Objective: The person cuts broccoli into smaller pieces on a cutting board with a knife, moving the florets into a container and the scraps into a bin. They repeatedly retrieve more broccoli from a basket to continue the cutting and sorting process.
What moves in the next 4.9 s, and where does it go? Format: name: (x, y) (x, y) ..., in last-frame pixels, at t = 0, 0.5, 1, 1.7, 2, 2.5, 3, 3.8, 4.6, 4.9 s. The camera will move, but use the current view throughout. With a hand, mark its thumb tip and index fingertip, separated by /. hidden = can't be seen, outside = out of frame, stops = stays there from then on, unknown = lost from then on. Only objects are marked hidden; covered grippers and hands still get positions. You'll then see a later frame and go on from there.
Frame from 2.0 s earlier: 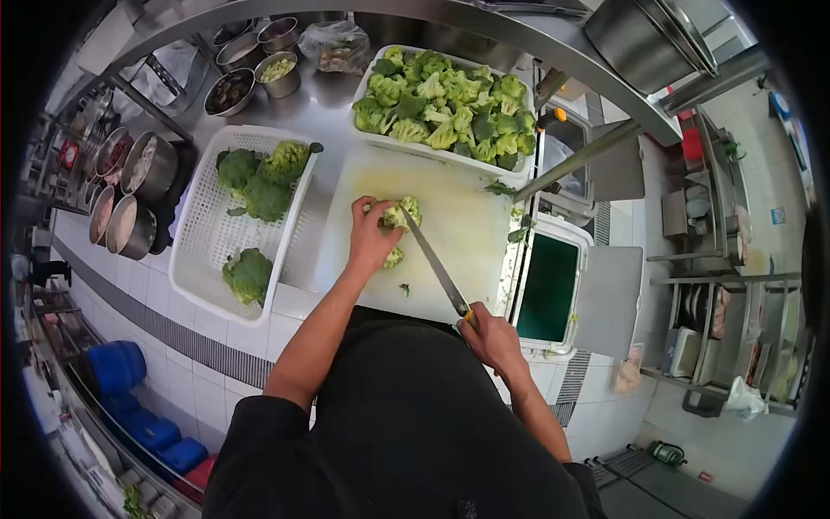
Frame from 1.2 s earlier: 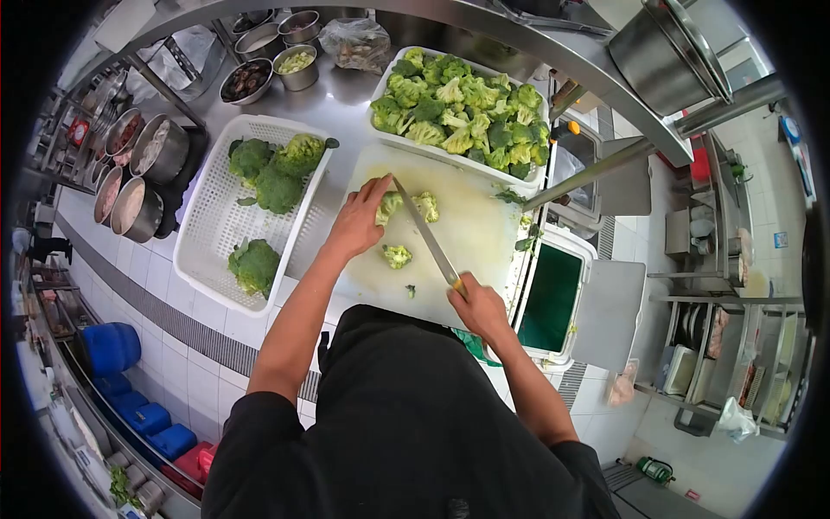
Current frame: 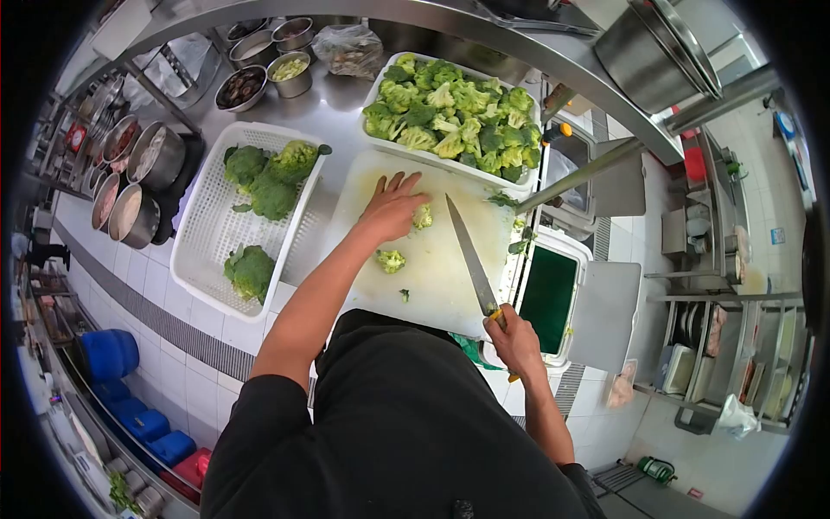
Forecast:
knife with yellow handle: (477, 275) (461, 287) (460, 282) (455, 281) (502, 295) (476, 285) (463, 250) stops
pale broccoli chunk: (383, 218) (384, 223) (384, 223) (384, 223) (384, 223) (396, 207) (378, 228) (385, 88) hidden hidden
pale cut broccoli floret: (421, 215) (427, 218) (427, 220) (417, 222) (457, 236) (391, 205) (390, 217) (378, 95) hidden hidden
left hand: (406, 211)/(424, 192) (419, 227)/(414, 210) (419, 228)/(415, 212) (416, 228)/(411, 214) (453, 240)/(457, 218) (389, 216)/(393, 186) (391, 228)/(389, 203) (380, 106)/(366, 88) (409, 64)/(401, 49) (394, 283)/(403, 258)
right hand: (487, 320)/(500, 323) (477, 339)/(487, 336) (474, 333)/(488, 329) (470, 323)/(482, 319) (500, 348)/(509, 347) (479, 328)/(487, 326) (470, 288)/(480, 287) stops

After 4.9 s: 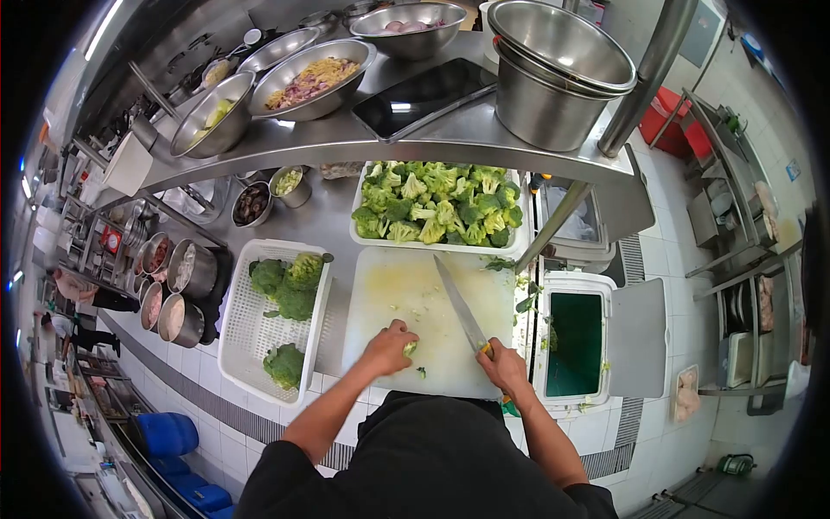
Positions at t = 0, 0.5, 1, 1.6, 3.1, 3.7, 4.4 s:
knife with yellow handle: (467, 318) (466, 321) (467, 318) (404, 344) (466, 314) (463, 319) (395, 321)
leafy broccoli head: (306, 270) (306, 270) (306, 270) (306, 271) (393, 325) (406, 330) (397, 353)
small broccoli floret: (409, 346) (425, 234) hidden hidden hidden hidden hidden
left hand: (410, 362)/(414, 339) (436, 246)/(427, 220) (308, 345)/(300, 333) (313, 306)/(281, 278) (401, 367)/(401, 351) (404, 336)/(393, 313) (399, 377)/(399, 360)
right hand: (480, 353)/(490, 351) (478, 353)/(490, 351) (476, 353)/(486, 353) (425, 381)/(435, 373) (475, 351)/(485, 341) (474, 355)/(482, 343) (423, 360)/(430, 349)

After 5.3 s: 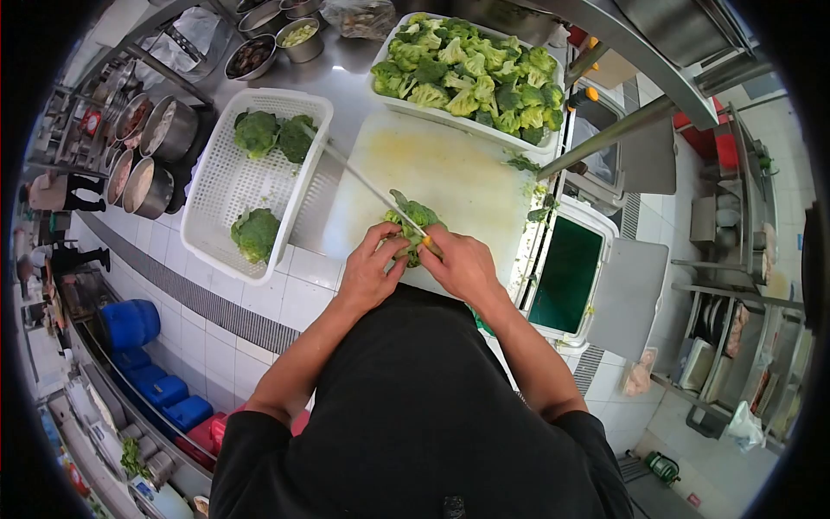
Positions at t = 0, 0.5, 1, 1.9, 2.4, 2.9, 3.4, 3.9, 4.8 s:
knife with yellow handle: (386, 202) (418, 176) (405, 191) (402, 184) (418, 160) (432, 154) (426, 155) (420, 158) (446, 150)
leafy broccoli head: (411, 230) (417, 231) (417, 226) (408, 205) (406, 208) (401, 208) (398, 210) (404, 210) (405, 192)
left hand: (404, 258)/(406, 241) (412, 245)/(414, 226) (408, 242)/(405, 221) (399, 233)/(398, 209) (392, 232)/(394, 209) (388, 222)/(378, 203) (381, 200)/(372, 204) (401, 233)/(393, 202) (397, 222)/(378, 214)
right hand: (423, 247)/(430, 230) (437, 230)/(438, 232) (434, 236)/(444, 227) (422, 234)/(431, 223) (440, 214)/(447, 205) (446, 211)/(454, 204) (433, 213)/(443, 208) (429, 225)/(440, 218) (452, 204)/(460, 199)

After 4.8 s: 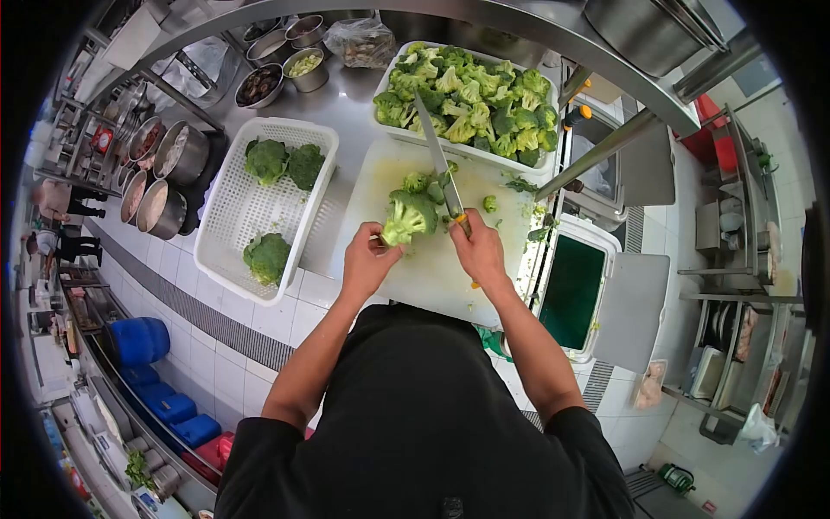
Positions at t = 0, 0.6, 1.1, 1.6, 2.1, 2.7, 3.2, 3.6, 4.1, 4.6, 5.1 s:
knife with yellow handle: (445, 176) (460, 281) (400, 235) (545, 288) (516, 284) (520, 282) (563, 311) (562, 313) (540, 302) (546, 300) (518, 283)
leafy broccoli head: (410, 217) (424, 228) (389, 240) (590, 227) stops
green broccoli floret: (447, 170) (447, 170) (447, 170) (447, 170) (447, 170) (447, 170) (458, 170) (466, 170) (490, 179) hidden hidden
left hand: (401, 246)/(383, 239) (400, 258)/(385, 238) (384, 260)/(369, 243) (434, 234)/(432, 217) (459, 195)/(456, 178) (459, 185)/(464, 178) (491, 171)/(494, 161) (462, 179)/(464, 158) (480, 181)/(497, 168) (473, 162)/(480, 152) (435, 188)/(445, 172)
right hand: (452, 227)/(460, 223) (477, 309)/(488, 305) (427, 276)/(435, 266) (533, 319)/(530, 325) (510, 331)/(515, 333) (513, 326)/(518, 329) (542, 343)/(541, 345) (539, 346)/(538, 347) (526, 341)/(528, 341) (530, 340)/(532, 340) (516, 335)/(520, 334)

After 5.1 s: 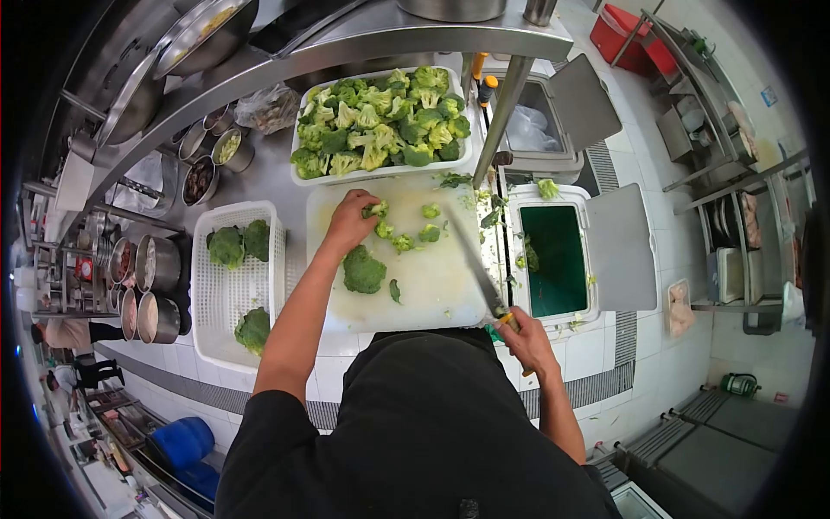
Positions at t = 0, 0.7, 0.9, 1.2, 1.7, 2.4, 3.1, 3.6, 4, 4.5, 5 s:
knife with yellow handle: (481, 275) (486, 262) (490, 266) (502, 270) (518, 296) (502, 264) (470, 264) (473, 272) (410, 324) (396, 317) (451, 295)
large broccoli crown piece: (363, 270) (363, 270) (363, 270) (363, 270) (363, 270) (363, 270) (363, 270) (358, 269) (288, 227) (295, 250) (295, 250)
tiny round broccoli floret: (431, 210) (429, 208) (429, 212) (422, 166) hidden hidden hidden hidden hidden hidden hidden
left hand: (372, 218)/(375, 199) (437, 247)/(445, 209) (435, 232)/(437, 208) (427, 182)/(430, 153) (390, 81)/(388, 69) (442, 203)/(445, 181) (326, 212)/(319, 201) (354, 261)/(348, 236) (310, 237)/(293, 217) (351, 247)/(344, 224) (330, 211)/(317, 187)
right hand: (497, 324)/(503, 321) (495, 311)/(504, 310) (496, 313)/(504, 313) (504, 316)/(511, 316) (521, 333)/(526, 331) (513, 311)/(520, 309) (488, 311)/(498, 305) (486, 319)/(495, 313) (458, 340)/(461, 329) (431, 341)/(433, 331) (481, 331)/(485, 336)

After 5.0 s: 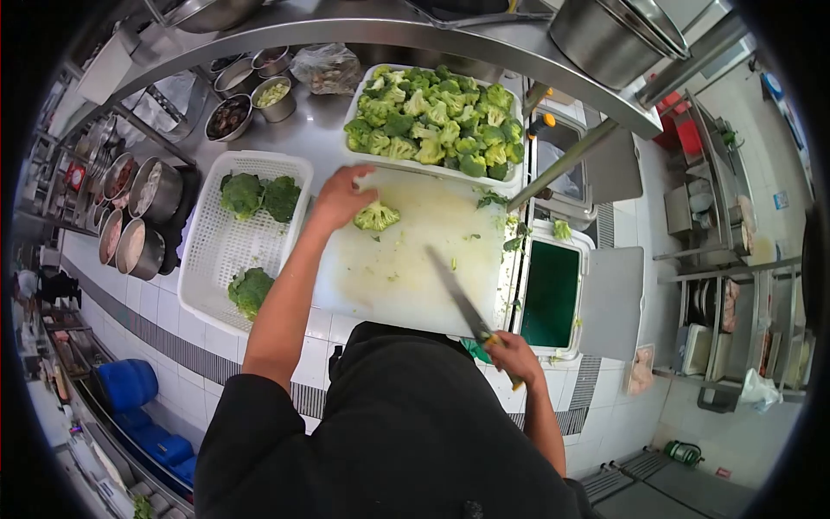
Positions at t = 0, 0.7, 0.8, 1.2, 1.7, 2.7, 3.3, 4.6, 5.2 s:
knife with yellow handle: (466, 305) (465, 283) (470, 281) (481, 294) (464, 291) (396, 233) (432, 291) (489, 301) (467, 313)
large broccoli crown piece: (376, 215) (376, 215) (376, 215) (376, 215) (398, 236) (389, 237) (385, 231) (428, 227) (437, 244)
left hand: (377, 191)/(369, 163) (392, 221)/(381, 200) (402, 212)/(396, 194) (414, 143)/(412, 130) (400, 256)/(394, 223) (404, 255)/(391, 233) (370, 248)/(369, 221) (414, 239)/(420, 224) (416, 262)/(421, 248)
right hand: (486, 345)/(488, 350) (477, 333)/(488, 329) (481, 329)/(490, 325) (485, 340)/(494, 339) (475, 339)/(483, 337) (419, 274)/(430, 273) (461, 336)/(473, 331) (499, 351)/(508, 353) (490, 363)/(501, 358)

